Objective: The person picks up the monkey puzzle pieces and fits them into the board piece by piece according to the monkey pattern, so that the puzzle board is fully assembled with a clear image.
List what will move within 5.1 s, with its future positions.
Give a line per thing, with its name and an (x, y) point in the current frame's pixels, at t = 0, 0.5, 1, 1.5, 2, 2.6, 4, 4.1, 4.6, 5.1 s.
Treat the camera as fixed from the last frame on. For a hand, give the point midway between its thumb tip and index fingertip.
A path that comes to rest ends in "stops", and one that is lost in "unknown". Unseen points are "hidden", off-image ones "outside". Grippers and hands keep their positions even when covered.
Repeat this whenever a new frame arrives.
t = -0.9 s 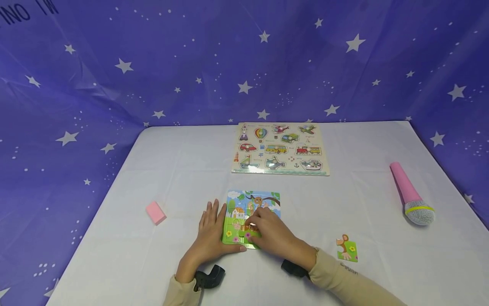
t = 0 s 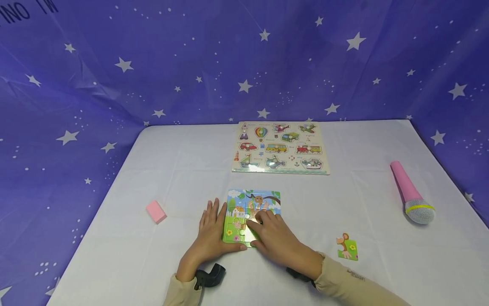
monkey puzzle corner piece with yellow flower: (347, 248) (347, 248) (347, 248) (347, 248) (347, 248) (348, 248) (349, 247) (349, 247) (345, 248) (309, 240)
right hand: (247, 234) (249, 258) (251, 257) unknown

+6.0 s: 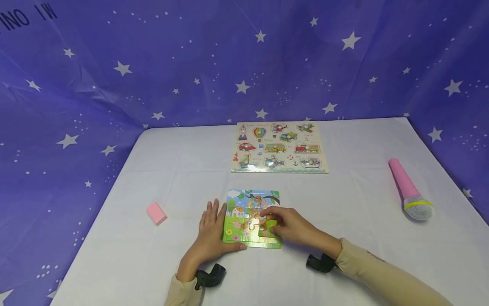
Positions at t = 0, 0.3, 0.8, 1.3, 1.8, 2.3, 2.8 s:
right hand: (265, 223) (265, 225) (267, 225) (266, 231) (266, 230) (263, 239) (264, 245)

